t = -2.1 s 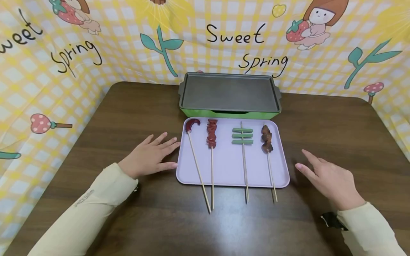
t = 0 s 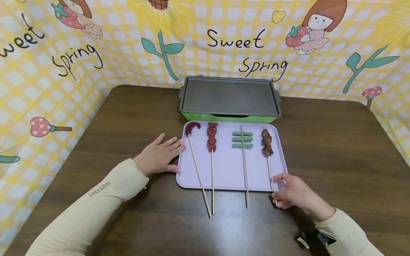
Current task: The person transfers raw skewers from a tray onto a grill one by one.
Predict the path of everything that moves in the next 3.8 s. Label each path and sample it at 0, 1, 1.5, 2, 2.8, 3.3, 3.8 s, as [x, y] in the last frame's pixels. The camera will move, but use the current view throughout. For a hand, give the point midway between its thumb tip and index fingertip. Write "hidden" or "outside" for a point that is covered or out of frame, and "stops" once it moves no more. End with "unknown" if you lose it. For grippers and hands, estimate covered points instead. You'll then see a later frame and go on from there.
brown meat skewer: [268, 154] [268, 153] [268, 149] [270, 142] [269, 125] [268, 117] [270, 108]
right hand: [264, 189] [267, 193] [267, 191] [268, 181] [264, 162] [263, 153] [264, 143]

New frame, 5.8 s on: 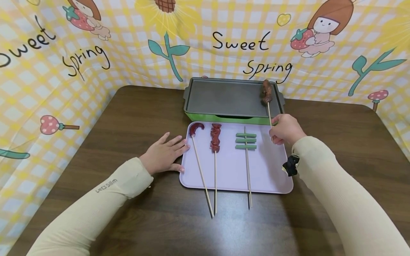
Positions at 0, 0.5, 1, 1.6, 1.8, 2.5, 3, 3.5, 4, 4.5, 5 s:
green bean skewer: [247, 149] [247, 149] [247, 149] [247, 149] [247, 149] [247, 149] [246, 149] [243, 147] [245, 147] [250, 132] [253, 114]
right hand: [264, 130] [265, 131] [265, 130] [264, 138] [264, 147] [243, 184] [238, 194] [243, 195] [248, 201] [252, 188] [247, 163]

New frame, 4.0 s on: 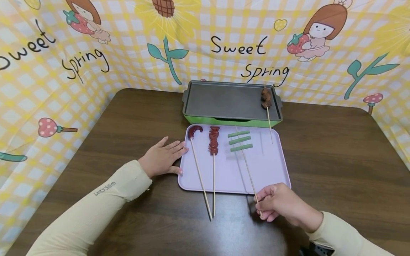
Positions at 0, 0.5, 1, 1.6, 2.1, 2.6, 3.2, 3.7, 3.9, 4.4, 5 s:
green bean skewer: [243, 149] [248, 134] [251, 117] [249, 99] [253, 90] [250, 98] [251, 102] stops
right hand: [246, 203] [251, 190] [245, 165] [238, 143] [240, 128] [241, 133] [241, 137] [240, 139] [238, 153] [228, 185] [210, 193]

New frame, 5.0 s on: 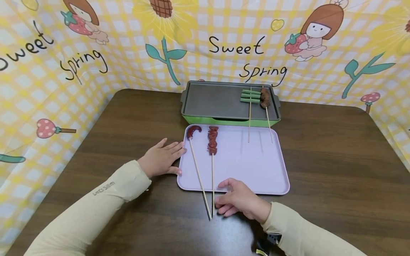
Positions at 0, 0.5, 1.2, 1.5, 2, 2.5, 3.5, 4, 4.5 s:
red meat skewer: [213, 153] [212, 153] [214, 153] [215, 155] [215, 153] [217, 148] [224, 132] [224, 125] [225, 118]
right hand: [209, 193] [204, 196] [209, 196] [211, 198] [214, 199] [218, 196] [220, 180] [219, 171] [219, 163]

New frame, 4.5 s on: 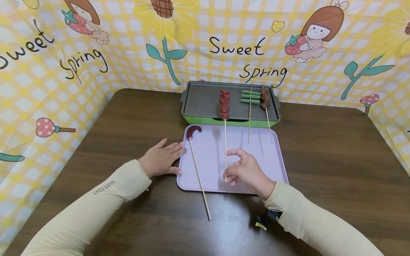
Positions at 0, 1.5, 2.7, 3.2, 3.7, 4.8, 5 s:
red meat skewer: [225, 118] [225, 112] [226, 107] stops
right hand: [219, 163] [217, 152] [215, 142] [215, 140] [209, 148] [196, 199] [194, 199]

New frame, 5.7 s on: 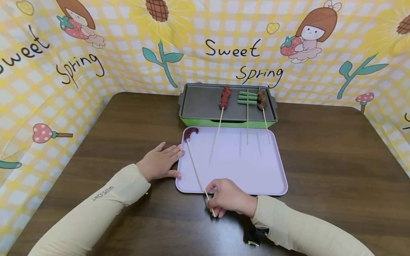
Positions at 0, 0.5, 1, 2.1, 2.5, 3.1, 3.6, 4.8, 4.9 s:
curved red tentacle skewer: [187, 141] [188, 140] [185, 134] [185, 118] [192, 110] [198, 99] [197, 93] [200, 89] [200, 91]
right hand: [200, 199] [206, 200] [205, 200] [206, 187] [204, 179] [203, 165] [198, 158] [196, 143] [196, 143]

